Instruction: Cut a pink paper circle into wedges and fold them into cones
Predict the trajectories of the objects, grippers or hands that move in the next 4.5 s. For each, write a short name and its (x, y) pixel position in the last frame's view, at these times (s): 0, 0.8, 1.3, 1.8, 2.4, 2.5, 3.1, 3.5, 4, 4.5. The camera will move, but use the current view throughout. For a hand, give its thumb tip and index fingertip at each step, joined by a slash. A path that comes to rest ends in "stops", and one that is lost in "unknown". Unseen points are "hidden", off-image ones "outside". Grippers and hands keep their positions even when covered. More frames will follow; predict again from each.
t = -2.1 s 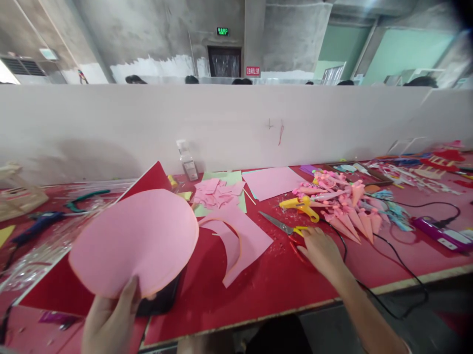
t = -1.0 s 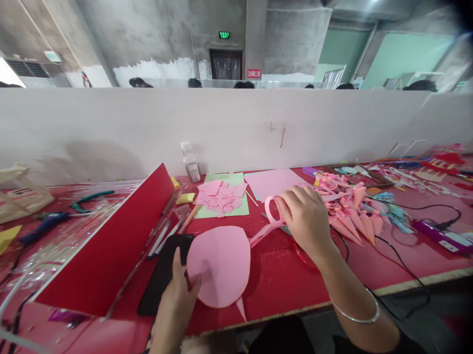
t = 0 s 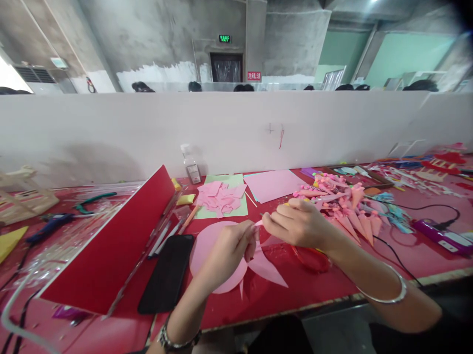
pink paper offcut: (259, 254) (312, 204) (257, 243) (252, 249) (241, 265) (241, 265) (239, 261) (286, 240) (246, 241) (250, 257)
left hand: (251, 228)/(251, 250) (208, 232)/(211, 229) (210, 241)/(216, 242) (232, 258)/(228, 235) (239, 274)/(236, 252) (239, 274)/(236, 253) (243, 242)/(240, 254) (222, 220)/(222, 230) (235, 220)/(244, 227) (242, 234)/(237, 244)
right hand: (271, 219)/(268, 224) (322, 160)/(328, 171) (261, 183)/(261, 193) (254, 207)/(256, 212) (248, 267)/(238, 245) (247, 265)/(239, 247) (243, 242)/(248, 247) (288, 211)/(285, 219) (257, 214)/(256, 216) (251, 228)/(251, 235)

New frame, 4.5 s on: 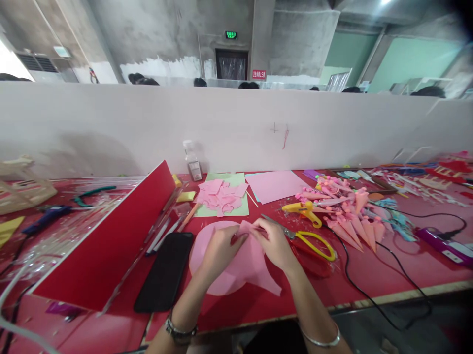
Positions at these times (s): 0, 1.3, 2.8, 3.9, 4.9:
pink paper offcut: (251, 259) (232, 268) (213, 341) (244, 232) (249, 248)
left hand: (244, 234)/(238, 244) (235, 233)/(231, 248) (206, 228)/(207, 228) (229, 237)/(228, 235) (229, 228)/(225, 239)
right hand: (254, 229)/(253, 236) (244, 243)/(244, 253) outside/(206, 304) (256, 232)/(256, 228) (262, 231)/(264, 218)

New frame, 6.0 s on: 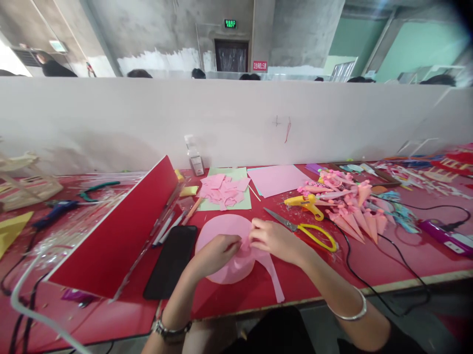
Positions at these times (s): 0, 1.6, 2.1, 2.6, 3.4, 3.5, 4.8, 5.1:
pink paper offcut: (255, 253) (265, 249) (265, 249) (265, 249) (265, 245) (264, 247) (271, 230) (270, 231)
small pink paper piece: hidden (233, 215) (235, 203) (226, 184) (221, 183) hidden hidden hidden
left hand: (239, 244)/(240, 256) (231, 220)/(236, 210) (233, 204)/(236, 206) (227, 180)/(227, 185) (216, 172)/(210, 167) (212, 172)/(208, 166) (236, 240)/(233, 244) (235, 243)/(231, 249)
right hand: (251, 245)/(251, 246) (240, 203)/(239, 211) (241, 190)/(240, 197) (251, 185)/(247, 183) (261, 258)/(256, 238) (264, 254)/(258, 234) (276, 238)/(267, 218) (276, 238)/(268, 228)

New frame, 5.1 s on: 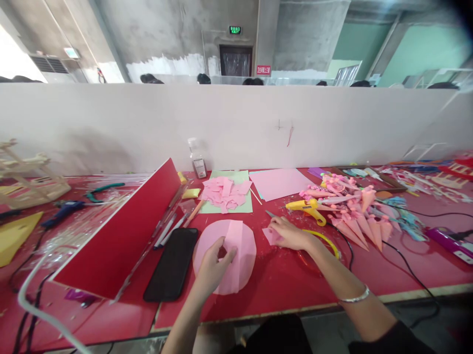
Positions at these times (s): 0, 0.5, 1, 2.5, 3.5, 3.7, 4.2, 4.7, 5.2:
pink paper circle: (225, 257) (225, 257) (225, 257) (225, 257) (225, 257) (225, 257) (224, 263) (245, 272) (250, 276)
pink paper offcut: (271, 235) (275, 253) (271, 297) (245, 210) (231, 189) (231, 191) hidden hidden hidden
left hand: (236, 247)/(231, 253) (241, 247)/(235, 256) (236, 250)/(236, 246) (238, 246)/(239, 270) (203, 232)/(205, 228) (201, 246)/(206, 244) (235, 299)/(227, 260) (238, 322)/(246, 279) (227, 307)/(245, 287)
right hand: (278, 243)/(269, 232) (278, 269)/(273, 239) (283, 325)/(267, 289) (249, 204)/(250, 205) (235, 188)/(235, 188) (236, 184)/(237, 181) (248, 292)/(233, 254) (274, 327)/(264, 288) (279, 289)/(268, 294)

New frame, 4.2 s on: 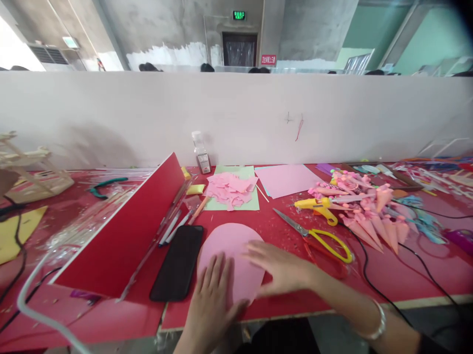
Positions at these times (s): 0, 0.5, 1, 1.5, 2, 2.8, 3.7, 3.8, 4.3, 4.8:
pink paper circle: (231, 264) (255, 274) (260, 277) (259, 265) (258, 262) (255, 261) (258, 260) (258, 261) (264, 260) (264, 263)
left hand: (243, 300)/(234, 259) (247, 324)/(255, 280) (234, 309)/(253, 288) (240, 279)/(237, 260) (234, 269)/(237, 260) (282, 307)/(279, 268) (256, 330)/(258, 280) (248, 330)/(251, 283) (235, 328)/(240, 285) (229, 326)/(236, 289)
right hand: (258, 295)/(241, 254) (285, 332)/(273, 290) (290, 292)/(278, 297) (279, 261)/(281, 268) (278, 255)/(279, 255) (280, 254)/(280, 258) (279, 253)/(281, 256) (279, 254)/(281, 256) (251, 313)/(243, 278) (271, 314)/(265, 284)

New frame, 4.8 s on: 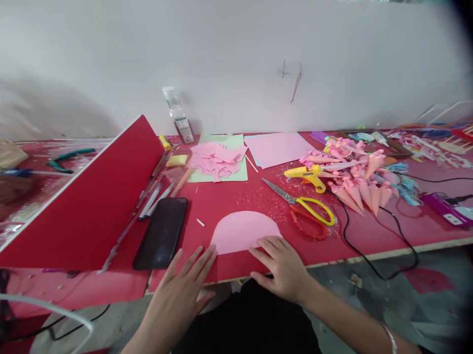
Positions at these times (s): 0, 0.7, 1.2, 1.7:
pink paper circle: (246, 232) (246, 233) (247, 228) (240, 247)
left hand: (213, 286)/(221, 255) (215, 272)/(215, 258) (240, 238)/(239, 241) (229, 235)/(217, 250)
right hand: (253, 274)/(249, 249) (283, 249)/(278, 235) (259, 233)/(259, 236) (283, 209)/(280, 215)

